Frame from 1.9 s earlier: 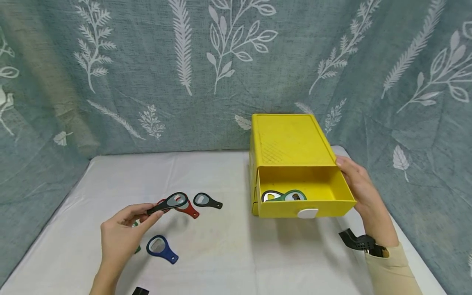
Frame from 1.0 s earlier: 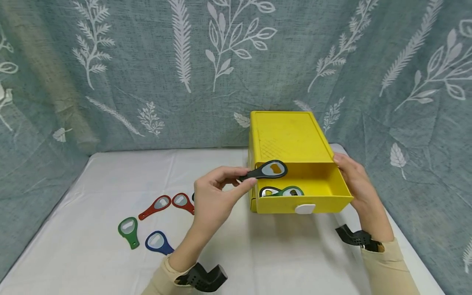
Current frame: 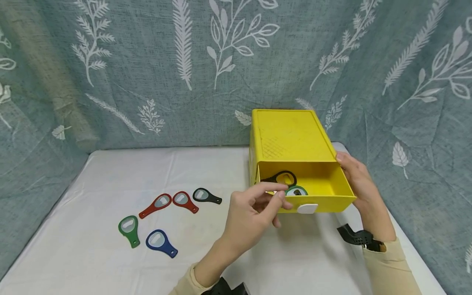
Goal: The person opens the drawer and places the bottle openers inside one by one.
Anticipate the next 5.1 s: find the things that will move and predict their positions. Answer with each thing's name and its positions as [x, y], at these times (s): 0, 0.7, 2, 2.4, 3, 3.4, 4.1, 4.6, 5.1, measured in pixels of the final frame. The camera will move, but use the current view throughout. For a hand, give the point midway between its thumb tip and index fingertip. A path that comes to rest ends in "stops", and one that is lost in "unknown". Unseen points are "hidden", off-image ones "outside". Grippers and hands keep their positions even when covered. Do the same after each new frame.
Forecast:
top yellow drawer: [305, 192] [304, 192] [306, 192] [305, 191] [303, 189] [304, 189] [305, 188] [302, 182] [301, 177]
left hand: [277, 193] [293, 207] [292, 207] [292, 205] [290, 203] [291, 203] [292, 201] [289, 192] [287, 182]

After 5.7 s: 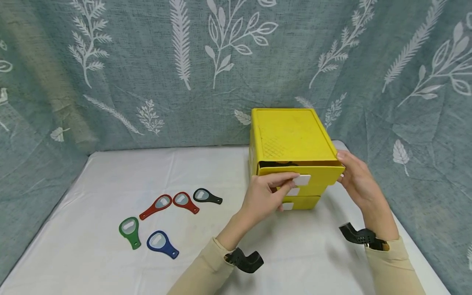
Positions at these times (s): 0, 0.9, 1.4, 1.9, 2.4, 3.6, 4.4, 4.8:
left hand: [286, 179] [285, 175] [284, 173] [279, 183] [278, 190] [278, 190] [280, 194] [281, 200]

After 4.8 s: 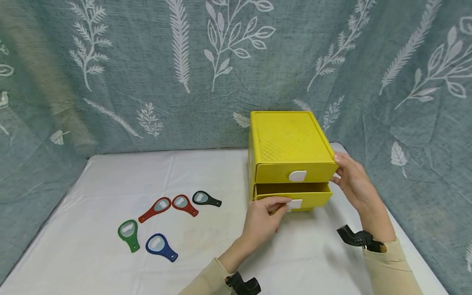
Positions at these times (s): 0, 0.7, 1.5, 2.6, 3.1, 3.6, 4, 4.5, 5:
middle yellow drawer: [293, 197] [296, 204] [297, 209] stops
blue bottle opener: [160, 247] [160, 247] [160, 247] [160, 247] [160, 247] [162, 243] [164, 241] [166, 242] [169, 237]
left hand: [280, 202] [284, 215] [285, 223] [202, 229] [157, 232] [157, 239] stops

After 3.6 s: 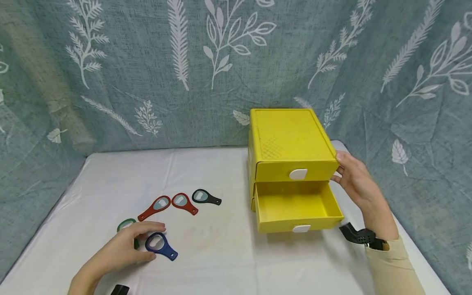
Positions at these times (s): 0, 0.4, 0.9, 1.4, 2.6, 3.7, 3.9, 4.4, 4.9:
blue bottle opener: [160, 245] [163, 243] [165, 243] [167, 240] [166, 232] [171, 211] [176, 204] [221, 201] [256, 198]
left hand: [156, 238] [155, 236] [155, 236] [158, 237] [159, 228] [161, 208] [166, 202] [208, 198] [242, 194]

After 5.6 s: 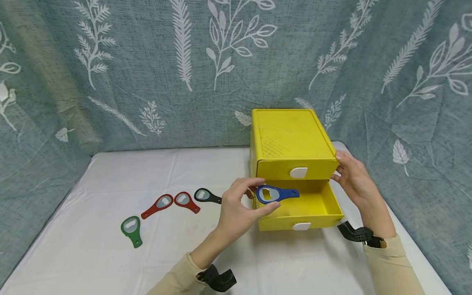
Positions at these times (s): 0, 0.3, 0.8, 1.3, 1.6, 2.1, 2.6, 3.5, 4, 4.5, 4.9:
blue bottle opener: [275, 194] [279, 195] [288, 194] [289, 200] [280, 213] stops
left hand: [261, 192] [266, 193] [275, 192] [282, 193] [274, 191] [228, 185] [187, 177] [169, 185] [174, 193] stops

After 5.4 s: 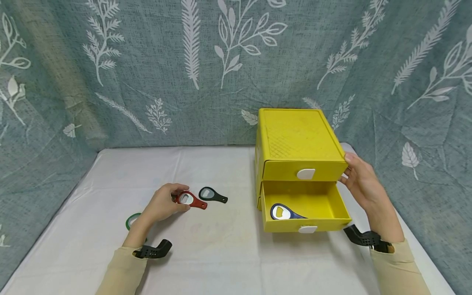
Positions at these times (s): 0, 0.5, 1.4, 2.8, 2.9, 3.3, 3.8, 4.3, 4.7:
red bottle opener: [191, 200] [193, 201] [193, 202] [192, 197] [192, 196] [195, 182] [222, 181] [267, 191] [281, 193]
left hand: [182, 196] [184, 198] [185, 199] [186, 194] [186, 193] [188, 181] [214, 180] [258, 189] [271, 191]

